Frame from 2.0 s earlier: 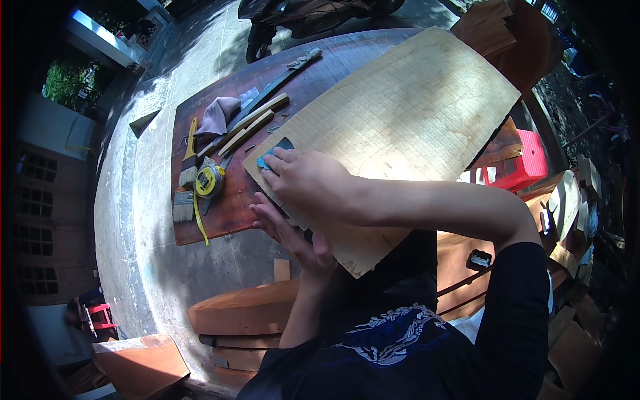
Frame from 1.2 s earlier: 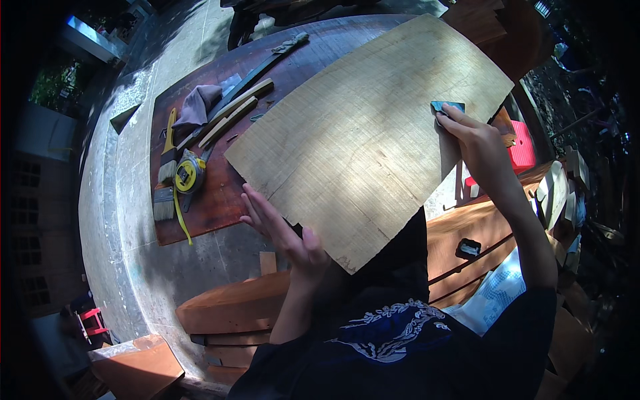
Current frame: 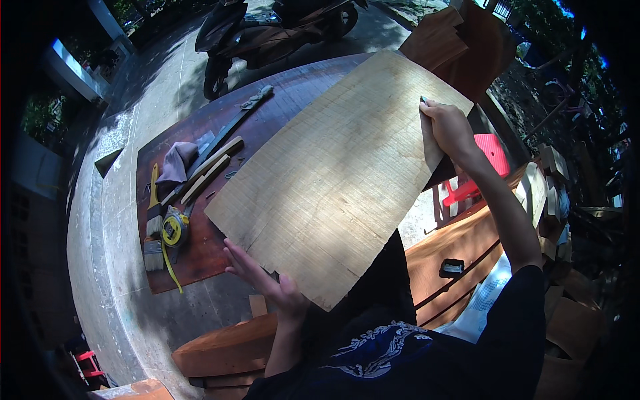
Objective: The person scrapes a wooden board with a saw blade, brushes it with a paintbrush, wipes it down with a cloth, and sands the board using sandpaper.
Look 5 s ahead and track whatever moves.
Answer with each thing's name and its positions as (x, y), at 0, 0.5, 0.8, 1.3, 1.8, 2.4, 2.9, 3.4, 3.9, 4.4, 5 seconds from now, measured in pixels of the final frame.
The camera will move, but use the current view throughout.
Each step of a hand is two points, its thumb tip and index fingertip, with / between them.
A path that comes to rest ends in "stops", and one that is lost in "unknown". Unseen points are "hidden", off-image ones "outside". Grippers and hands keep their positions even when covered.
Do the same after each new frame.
small blue sandpaper piece: (426, 102) (422, 104) (429, 110) (448, 93) (385, 96) (362, 88) (387, 59) (360, 69) stops
right hand: (431, 113)/(425, 108) (433, 110)/(423, 102) (439, 115)/(429, 107) (445, 104)/(438, 98) (401, 96)/(390, 92) (373, 90)/(362, 85) (384, 66)/(375, 67) (363, 78)/(359, 76) (363, 78)/(361, 77) (363, 78)/(361, 77) (363, 74)/(362, 72)

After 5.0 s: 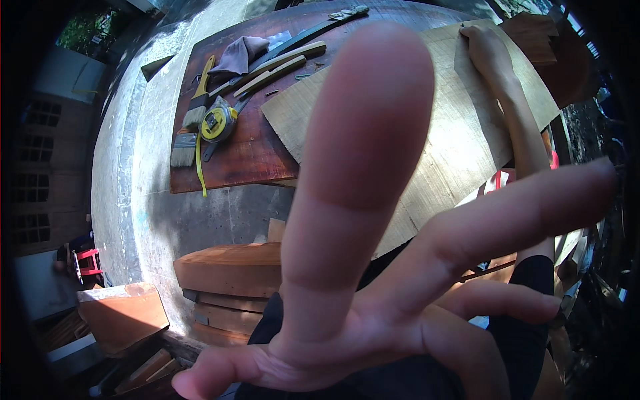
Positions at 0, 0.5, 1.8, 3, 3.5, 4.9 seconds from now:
small blue sandpaper piece: (463, 27) (464, 26) (464, 27) (395, 63) (367, 42) (384, 122)
left hand: (210, 254)/(340, 80) (228, 219)/(354, 74) (234, 176)/(350, 85) (360, 188)/(359, 163) (346, 209)/(356, 191) (343, 188)/(307, 139)
right hand: (465, 33)/(463, 32) (470, 36)/(466, 35) (472, 36)/(466, 31) (411, 77)/(395, 62) (371, 71)/(367, 64) (388, 157)/(376, 133)

